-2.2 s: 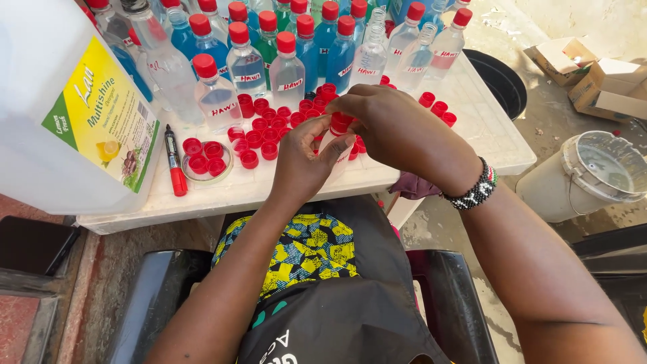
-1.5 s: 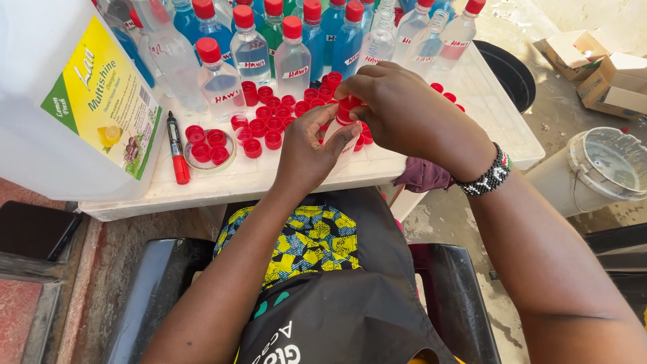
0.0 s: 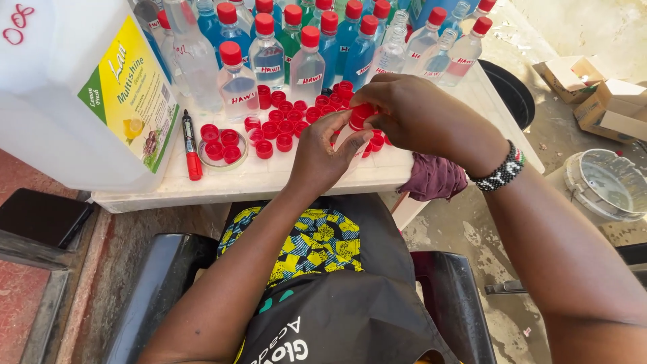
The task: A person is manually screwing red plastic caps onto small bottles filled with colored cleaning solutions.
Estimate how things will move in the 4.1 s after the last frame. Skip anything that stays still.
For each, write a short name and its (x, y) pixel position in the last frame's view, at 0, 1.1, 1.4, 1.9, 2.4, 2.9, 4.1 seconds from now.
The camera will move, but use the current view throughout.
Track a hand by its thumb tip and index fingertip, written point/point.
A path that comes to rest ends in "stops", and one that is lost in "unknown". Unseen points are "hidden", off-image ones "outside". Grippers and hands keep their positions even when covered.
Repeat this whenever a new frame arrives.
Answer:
small clear bottle labelled HAWI: (353, 140) (351, 144) (363, 149) (362, 165) (359, 129) (368, 144) outside
red screw cap: (361, 115) (367, 125) (376, 124) (390, 155) (399, 113) hidden outside
left hand: (360, 134)/(354, 112) (371, 140)/(374, 126) (380, 144)/(377, 140) (371, 202)/(369, 144) (365, 136)/(351, 103) (385, 177)/(382, 145) (391, 115)/(382, 109)
right hand: (364, 124)/(358, 107) (352, 124)/(366, 115) (360, 118)/(388, 136) (370, 146)/(391, 146) (382, 95)/(404, 130) (379, 114)/(407, 121) outside

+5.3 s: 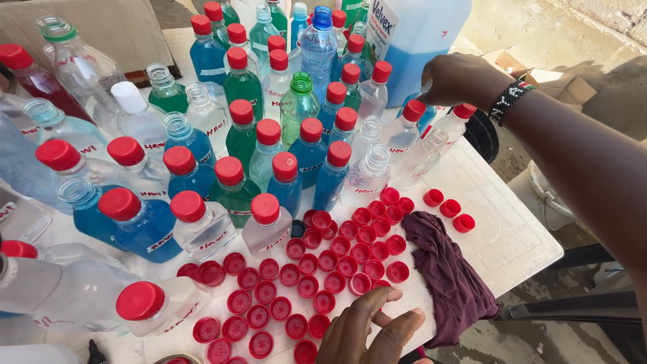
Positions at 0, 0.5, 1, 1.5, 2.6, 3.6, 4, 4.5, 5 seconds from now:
small bottle of blue liquid: (423, 113) (457, 64) outside outside outside outside outside outside outside
red screw cap: hidden hidden hidden (393, 282) outside outside outside outside outside
left hand: (415, 318)/(415, 308) (390, 344)/(377, 313) outside/(342, 333) outside outside outside outside outside outside
right hand: (420, 100)/(425, 87) (463, 39)/(489, 24) (472, 362)/(475, 312) (407, 297)/(396, 287) outside outside outside outside outside

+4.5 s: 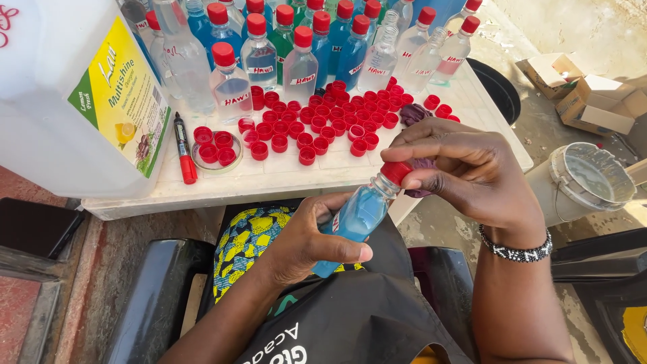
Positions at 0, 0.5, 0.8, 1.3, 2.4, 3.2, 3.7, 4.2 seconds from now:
small bottle of blue liquid: (355, 219) (347, 202) (351, 225) (376, 229) (375, 219) (386, 263) (368, 207) (381, 259)
red screw cap: (396, 171) (379, 160) (390, 177) hidden hidden hidden hidden hidden
left hand: (367, 254)/(379, 224) (369, 233)/(361, 180) (354, 262)/(392, 212) (400, 266)/(398, 218) (402, 243)/(385, 193) (396, 305)/(415, 266) (382, 222)/(366, 167) (402, 293)/(425, 268)
right hand: (402, 182)/(389, 154) (376, 171)/(385, 174) (446, 118)/(417, 147) (430, 152)/(418, 181) (420, 136)/(407, 147) (464, 286)/(415, 251) (403, 119)/(395, 129) (474, 222)/(398, 224)

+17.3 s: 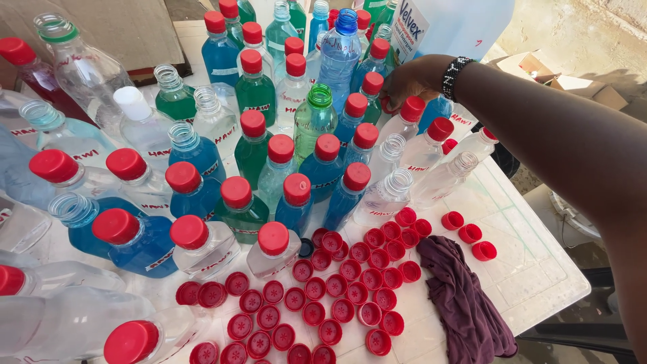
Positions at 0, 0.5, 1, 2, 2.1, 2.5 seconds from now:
red screw cap: (388, 103) hidden hidden (440, 330) stops

